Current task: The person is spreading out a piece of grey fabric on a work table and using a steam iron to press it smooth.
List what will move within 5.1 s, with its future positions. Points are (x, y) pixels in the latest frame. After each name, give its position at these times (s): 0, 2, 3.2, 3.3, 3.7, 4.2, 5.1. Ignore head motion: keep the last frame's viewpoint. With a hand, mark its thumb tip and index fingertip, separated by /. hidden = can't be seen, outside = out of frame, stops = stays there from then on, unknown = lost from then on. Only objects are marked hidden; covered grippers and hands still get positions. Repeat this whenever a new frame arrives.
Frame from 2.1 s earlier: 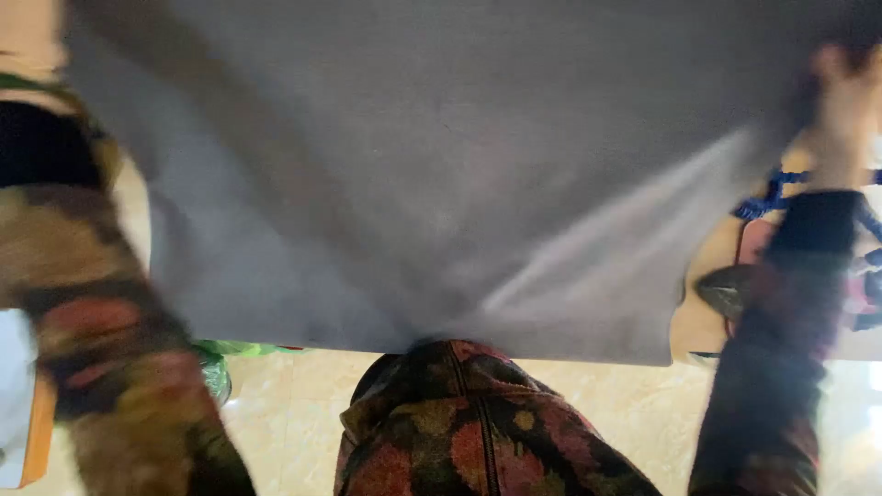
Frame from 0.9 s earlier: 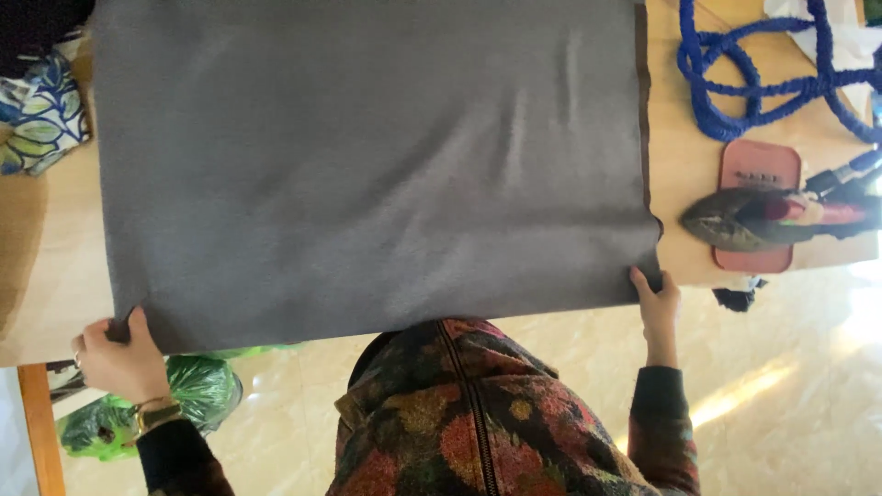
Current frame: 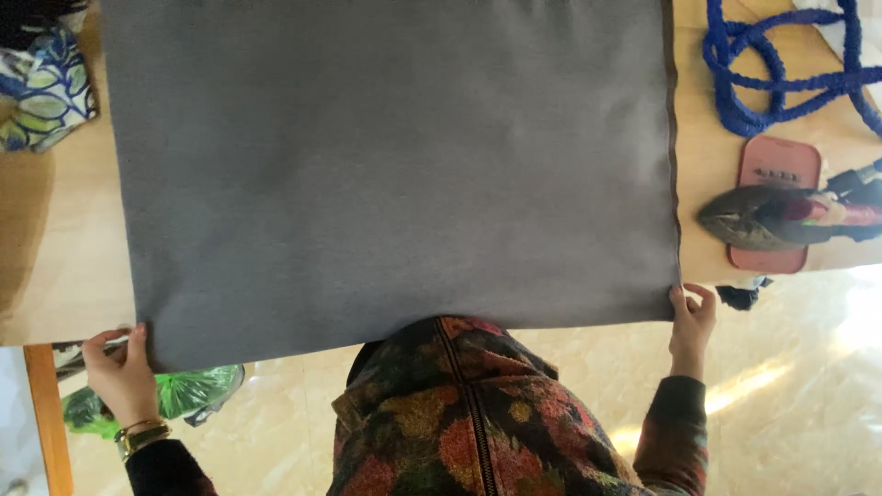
grey fabric: (400, 158) (424, 159) (456, 195) stops
steam iron with blue hose: (774, 218) (774, 218) (774, 218) (774, 218) (775, 215) (714, 164) (574, 9)
left hand: (136, 325)/(120, 334) (565, 267)/(548, 224) (564, 281)/(529, 249) (572, 259)/(538, 243) (623, 243)/(618, 200) (625, 237)/(625, 216) (636, 222)/(633, 188)
right hand: (677, 286)/(686, 288) (571, 63)/(580, 25) (650, 233)/(647, 201) (723, 211)/(743, 166) (785, 216)/(806, 181) (697, 152)/(726, 110) outside

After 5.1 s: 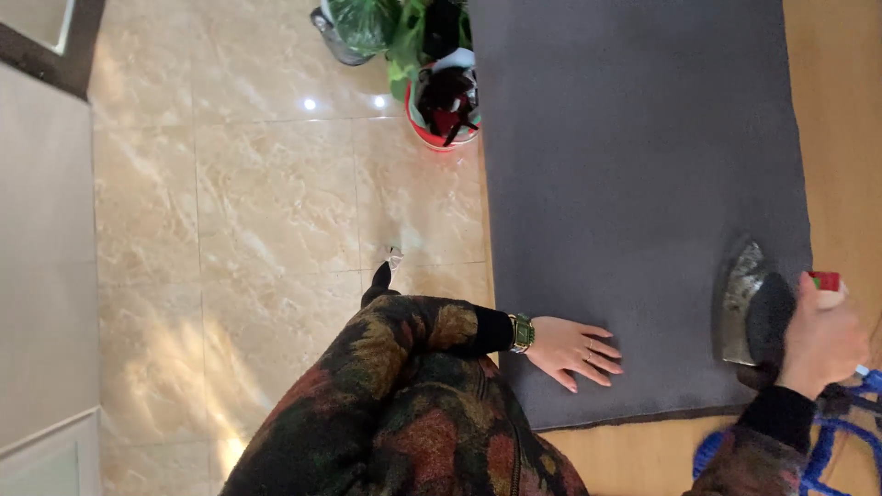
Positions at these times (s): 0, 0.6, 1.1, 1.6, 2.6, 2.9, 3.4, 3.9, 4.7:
steam iron with blue hose: (772, 314) (760, 313) (700, 336) (779, 313) (720, 347) (739, 344) (821, 319) (804, 315) (747, 283)
left hand: (576, 393)/(613, 385) (578, 395)/(613, 381) (571, 390)/(595, 384) (573, 393)/(596, 388) (569, 386)/(588, 382) (566, 379)/(592, 373) (568, 380)/(593, 373) (566, 376)/(593, 370) (589, 351)/(615, 307)
right hand: (804, 273)/(829, 314) (808, 270)/(827, 313) (725, 305)/(754, 344) (825, 268)/(846, 313) (743, 308)/(780, 340) (722, 308)/(756, 346) (803, 285)/(821, 324) (832, 283)/(836, 307) (762, 238)/(795, 266)

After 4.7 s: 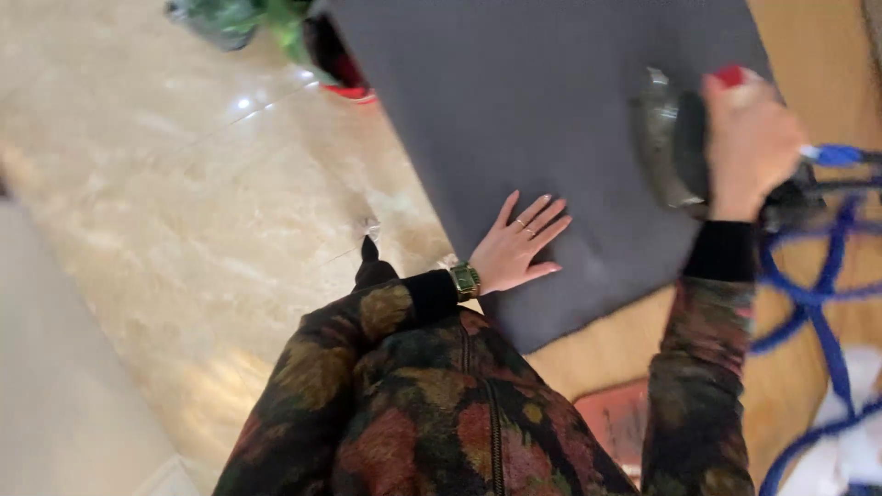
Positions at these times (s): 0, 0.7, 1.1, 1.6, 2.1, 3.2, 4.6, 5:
steam iron with blue hose: (693, 142) (756, 78) (693, 139) (638, 191) (714, 85) (634, 181) (766, 61) (698, 100)
left hand: (562, 268)/(571, 216) (520, 196)/(506, 145) (524, 193)/(509, 142) (526, 191)/(511, 141) (526, 192)/(512, 140) (525, 192)/(511, 141) (520, 195)/(513, 146) (522, 196)/(515, 147)
right hand: (707, 78)/(753, 94) outside/(798, 35) (709, 87)/(748, 89) (642, 149)/(686, 171) (740, 7)/(777, 36) (630, 140)/(681, 153) outside/(807, 20) (717, 39)/(759, 62)

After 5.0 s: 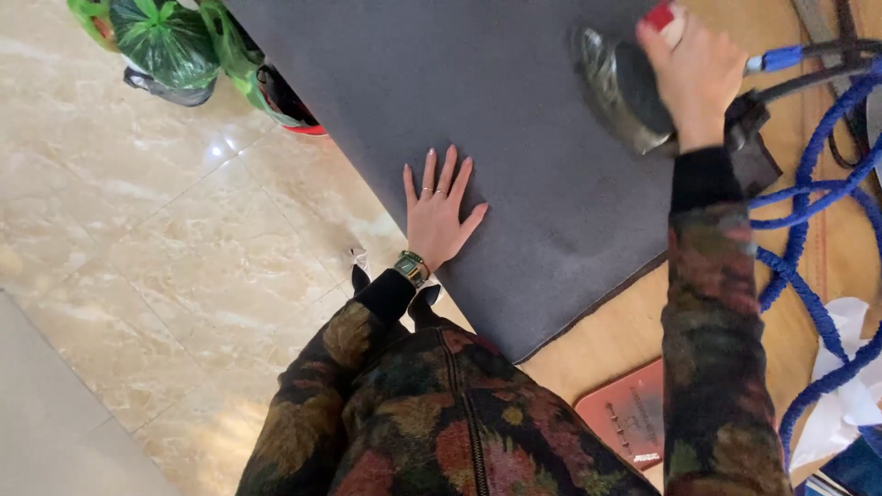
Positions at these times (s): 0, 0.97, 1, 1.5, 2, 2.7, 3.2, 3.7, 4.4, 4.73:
steam iron with blue hose: (637, 83) (603, 98) (605, 96) (617, 82) (593, 154) (551, 273) hidden hidden (516, 223) (487, 159)
left hand: (486, 202)/(470, 157) (533, 353)/(570, 326) (533, 353)/(570, 324) (536, 356)/(569, 338) (530, 386)/(548, 365) (494, 329)/(474, 330) (511, 282)/(524, 241) (513, 279)/(523, 247) (439, 213)/(438, 189) (356, 211)/(349, 183)
right hand: (642, 23)/(685, 38) (600, 38)/(652, 53) (601, 36)/(652, 50) (615, 13)/(660, 31) unknown

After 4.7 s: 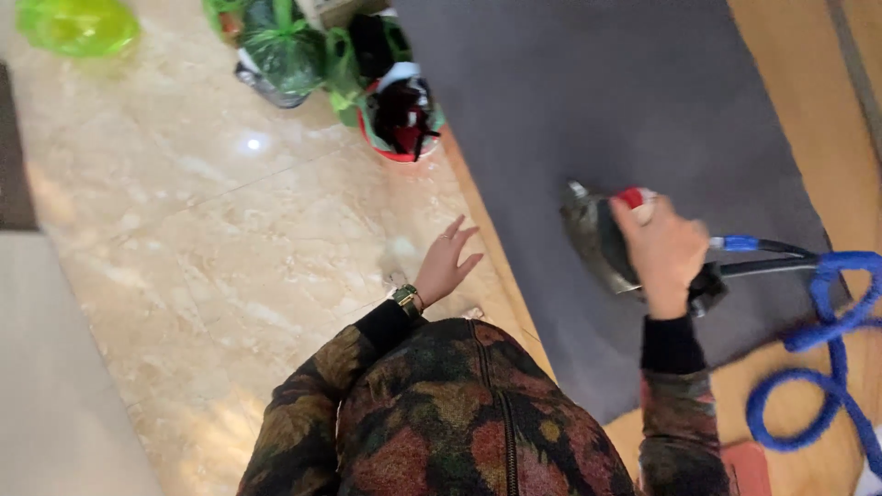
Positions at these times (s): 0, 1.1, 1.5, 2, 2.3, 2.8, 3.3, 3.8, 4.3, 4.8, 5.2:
grey fabric: (606, 145) (606, 145) (606, 145) (585, 132) (589, 128) (589, 112) (607, 138) (611, 105) (614, 95) stops
steam iron with blue hose: (623, 241) (702, 146) (726, 116) (722, 111) (679, 129) (650, 140) (654, 131) (692, 119) (756, 104) (761, 105) (763, 105)
left hand: (484, 256)/(481, 229) (425, 257)/(427, 240) (441, 100)/(433, 73) outside outside outside outside outside outside outside (537, 150)/(575, 119)
right hand: (614, 205)/(657, 221) (733, 85)/(754, 111) (757, 56)/(781, 90) (754, 52)/(771, 85) (692, 91)/(723, 121) (645, 118)/(678, 148) (644, 115)/(674, 142) (682, 99)/(717, 125) (781, 66)/(811, 87) (797, 55)/(830, 73) (801, 50)/(828, 77)

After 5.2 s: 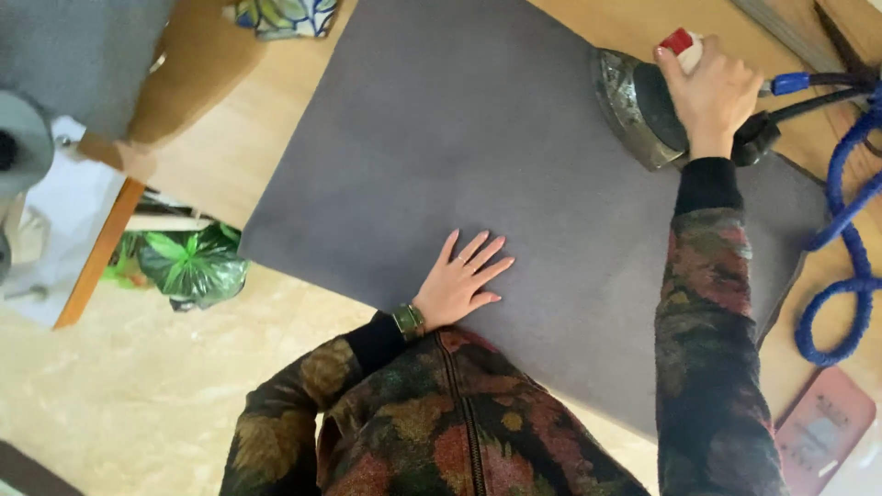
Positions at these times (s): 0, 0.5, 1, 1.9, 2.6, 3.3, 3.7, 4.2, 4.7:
steam iron with blue hose: (659, 107) (651, 133) (625, 290) hidden (646, 228) (409, 263) (352, 210) (337, 257) (355, 149)
left hand: (501, 299)/(514, 259) (507, 284)/(511, 246) (511, 278)/(511, 239) (528, 278)/(520, 236) (504, 261)/(513, 245) (313, 223)/(294, 202) (268, 231)/(246, 213) (256, 219)/(258, 210) (314, 224)/(289, 200)
right hand: (661, 46)/(701, 51) (645, 74)/(686, 87) (595, 274)/(642, 281) unknown

